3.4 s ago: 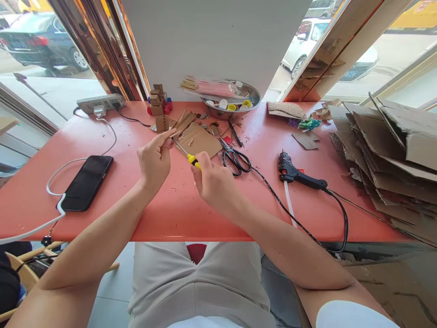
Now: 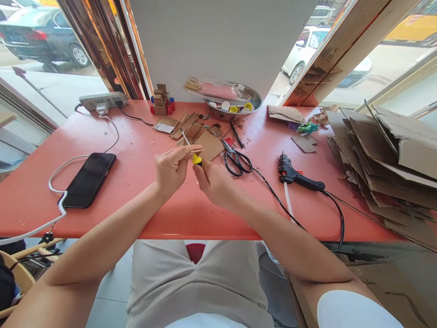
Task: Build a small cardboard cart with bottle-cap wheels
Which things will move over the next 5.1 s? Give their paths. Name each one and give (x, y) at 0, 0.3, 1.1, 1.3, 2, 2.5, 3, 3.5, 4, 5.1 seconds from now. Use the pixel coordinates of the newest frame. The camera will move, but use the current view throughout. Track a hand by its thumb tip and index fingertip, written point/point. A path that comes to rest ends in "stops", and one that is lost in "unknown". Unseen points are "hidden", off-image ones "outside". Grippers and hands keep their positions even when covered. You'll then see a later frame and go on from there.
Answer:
yellow and black screwdriver: (195, 158) (195, 154) (197, 153) (196, 155) (194, 156) (212, 144) (214, 141) (209, 147) (211, 143) (198, 153)
small folded cardboard piece: (191, 144) (192, 138) (198, 134) (199, 138) (195, 138) (177, 135) (192, 152) (195, 150) (197, 144) (172, 131)
left hand: (191, 146)/(201, 151) (193, 143)/(203, 144) (199, 143)/(204, 147) (201, 143)/(200, 148) (195, 144)/(202, 148) (176, 126)/(174, 131) (193, 143)/(192, 143) (200, 146)/(197, 149) (190, 138)/(193, 135) (176, 126)/(178, 132)
right hand: (188, 164)/(194, 174) (186, 155)/(195, 171) (188, 157)/(194, 170) (187, 161)/(194, 170) (184, 160)/(194, 173) (204, 155)/(213, 162) (199, 159)/(203, 160) (191, 158)/(203, 164) (199, 154)/(209, 159) (195, 156)/(195, 161)

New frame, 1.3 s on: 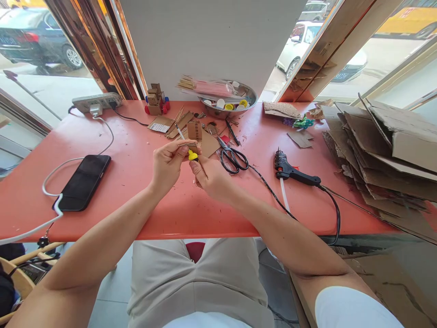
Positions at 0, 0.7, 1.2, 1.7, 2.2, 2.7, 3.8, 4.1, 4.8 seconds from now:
yellow and black screwdriver: (191, 154) (189, 155) (207, 143) (207, 139) (202, 145) (206, 141) (193, 153) stops
small folded cardboard piece: (193, 137) (189, 137) (171, 135) (186, 152) (189, 149) (191, 143) (167, 131) stops
left hand: (194, 142)/(195, 147) (188, 143)/(197, 147) (170, 126)/(169, 131) (188, 143)/(187, 143) (194, 145)/(192, 148) (184, 138)/(187, 135) (170, 125)/(172, 132) stops
right hand: (182, 161)/(189, 170) (179, 160)/(189, 172) (199, 154)/(208, 160) (192, 158)/(198, 159) (184, 157)/(198, 163) (194, 153)/(204, 158) (191, 155)/(191, 161) (190, 157)/(189, 161) (188, 158)/(188, 158)

